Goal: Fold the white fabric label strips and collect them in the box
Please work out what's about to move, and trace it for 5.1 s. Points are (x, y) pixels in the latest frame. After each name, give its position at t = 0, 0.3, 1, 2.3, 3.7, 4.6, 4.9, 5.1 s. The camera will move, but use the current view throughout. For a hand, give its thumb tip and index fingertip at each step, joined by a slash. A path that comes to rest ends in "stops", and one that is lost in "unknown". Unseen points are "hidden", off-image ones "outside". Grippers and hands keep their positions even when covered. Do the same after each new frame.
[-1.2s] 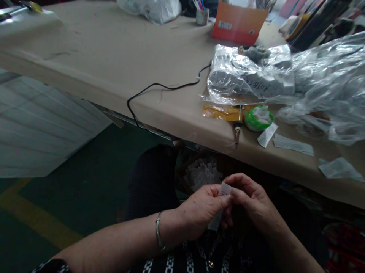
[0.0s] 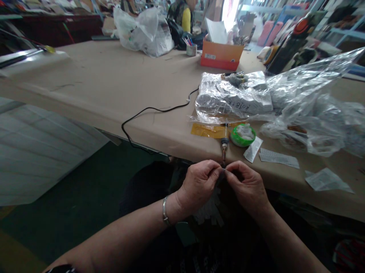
white fabric label strip: hidden hidden hidden (241, 193) (240, 199) (235, 200) stops
white fabric label strip: hidden hidden hidden (272, 165) (240, 199) hidden hidden hidden
left hand: (220, 170)/(223, 176) (220, 167)/(223, 174) (218, 172)/(220, 172) (248, 182)/(252, 187) (246, 187)/(248, 191) (244, 193)/(243, 195) (242, 194)/(239, 196) (243, 193)/(239, 198)
right hand: (226, 172)/(226, 176) (226, 170)/(226, 173) (239, 175)/(239, 166) (271, 181)/(265, 178) (319, 187)/(316, 186) (242, 218)/(233, 214) (241, 220)/(231, 215) (240, 221)/(230, 217)

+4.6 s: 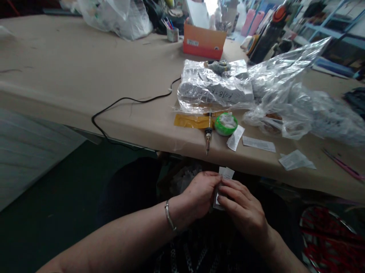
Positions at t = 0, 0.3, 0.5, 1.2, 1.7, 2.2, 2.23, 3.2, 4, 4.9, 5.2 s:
white fabric label strip: (218, 187) (217, 188) (217, 188) (225, 214) (223, 221) (219, 222) (218, 221) (212, 209) (205, 174) (205, 160) (206, 158)
left hand: (227, 180)/(226, 182) (225, 181)/(223, 183) (226, 180)/(223, 185) (235, 199)/(240, 209) (234, 211)/(238, 218) (232, 212)/(232, 221) (231, 212)/(231, 220) (227, 196)/(226, 207) (207, 174)/(211, 176) (203, 158)/(207, 164) (204, 155)/(207, 162)
right hand: (226, 203)/(217, 200) (225, 205)/(215, 202) (223, 206)/(214, 203) (245, 213)/(222, 189) (234, 215)/(225, 203) (231, 217)/(220, 202) (231, 217)/(219, 200) (224, 198)/(222, 184) (209, 171)/(209, 175) (210, 159)/(209, 162) (210, 157)/(209, 160)

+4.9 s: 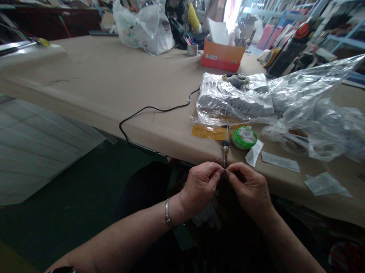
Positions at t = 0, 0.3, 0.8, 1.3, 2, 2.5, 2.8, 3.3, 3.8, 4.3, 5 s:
white fabric label strip: hidden hidden (253, 152) (244, 191) (243, 201) (246, 202) (244, 205) (243, 209) (242, 210) (238, 208) (234, 210)
white fabric label strip: hidden hidden hidden hidden (279, 167) (248, 201) (244, 205) (243, 209) (242, 210) hidden hidden
left hand: (221, 171)/(225, 177) (222, 168)/(225, 176) (215, 182)/(217, 177) (251, 179)/(253, 187) (249, 189)/(254, 194) (260, 192)/(261, 196) (256, 194)/(259, 198) (253, 197)/(255, 201) (250, 196)/(252, 200) (250, 197)/(247, 200) (245, 197)/(248, 203)
right hand: (228, 173)/(227, 176) (228, 170)/(226, 173) (253, 173)/(252, 161) (253, 206)/(247, 204) (278, 182)/(274, 178) (252, 218)/(244, 218) (288, 210)/(290, 195) (324, 197)/(318, 192) (343, 199)/(341, 195) (245, 227)/(237, 226) (251, 214)/(251, 199)

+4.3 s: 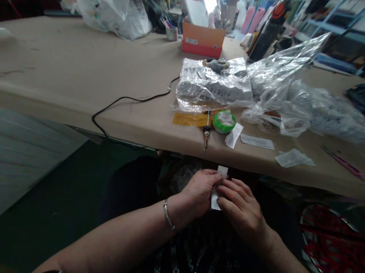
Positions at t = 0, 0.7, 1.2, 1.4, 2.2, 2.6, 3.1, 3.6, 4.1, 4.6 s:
white fabric label strip: (218, 187) (215, 190) (217, 217) (216, 221) (207, 233) (204, 234) (204, 192) (204, 165) (204, 159) (202, 161)
left hand: (229, 176)/(226, 179) (224, 177)/(227, 182) (235, 208)/(233, 221) (236, 213)/(231, 225) (230, 226)/(226, 233) (223, 219)/(219, 230) (213, 195)/(214, 206) (203, 163)/(207, 169) (201, 156)/(205, 162) (202, 156)/(206, 163)
right hand: (224, 202)/(218, 203) (230, 191)/(229, 178) (235, 215)/(222, 202) (233, 218)/(222, 206) (216, 222)/(211, 202) (216, 215)/(212, 203) (207, 189)/(210, 194) (206, 163)/(207, 166) (208, 156)/(208, 160) (207, 159)/(208, 159)

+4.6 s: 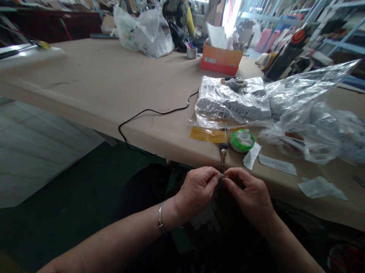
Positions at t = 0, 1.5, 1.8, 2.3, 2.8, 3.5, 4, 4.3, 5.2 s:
white fabric label strip: hidden (250, 190) (238, 203) (244, 208) (246, 207) (240, 210) (242, 212) (236, 212) (239, 220)
white fabric label strip: hidden hidden (274, 164) (254, 198) (246, 207) (240, 210) (242, 212) hidden hidden
white fabric label strip: hidden hidden hidden hidden hidden (320, 181) (306, 201) (239, 209) (239, 220)
left hand: (220, 174)/(223, 181) (254, 187)/(256, 191) (246, 190)/(249, 195) (258, 195)/(260, 198) (260, 196)/(260, 201) (248, 196)/(250, 202) (249, 198)/(252, 205) (251, 195)/(244, 200) (251, 205)/(254, 215)
right hand: (226, 178)/(226, 178) (259, 196)/(260, 181) (264, 178)/(265, 166) (263, 210)/(255, 211) (259, 219)/(253, 211) (317, 193)/(312, 190) (301, 213)/(302, 210) (244, 225)/(234, 220) (256, 216)/(254, 197)

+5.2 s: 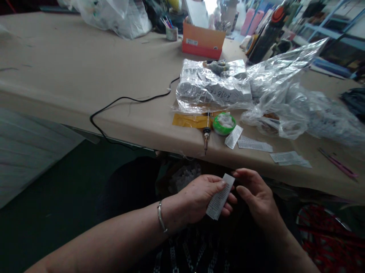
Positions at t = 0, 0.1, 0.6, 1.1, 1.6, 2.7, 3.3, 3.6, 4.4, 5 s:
white fabric label strip: (220, 196) (222, 205) (217, 216) (212, 207) (208, 206) (203, 165) (204, 160) (203, 158) hidden hidden
white fabric label strip: (220, 196) (222, 205) (217, 216) (212, 207) (208, 206) (203, 165) (204, 160) (203, 158) hidden hidden
white fabric label strip: hidden hidden hidden hidden hidden hidden hidden hidden (231, 153) (216, 179)
left hand: (230, 182)/(234, 190) (233, 189)/(237, 200) (236, 207)/(230, 220) (226, 197)/(225, 206) (223, 192)/(222, 203) (202, 163)/(207, 168) (201, 157)/(205, 164) (201, 155)/(205, 162) (217, 168)/(221, 175) (224, 168)/(227, 172)
right hand: (235, 192)/(234, 175) (235, 200)/(224, 178) (234, 214)/(222, 204) (222, 201)/(218, 184) (218, 198)/(215, 181) (205, 163)/(206, 166) (207, 158)/(208, 161) (208, 156)/(208, 161) (235, 169)/(230, 168) (245, 159)/(245, 150)

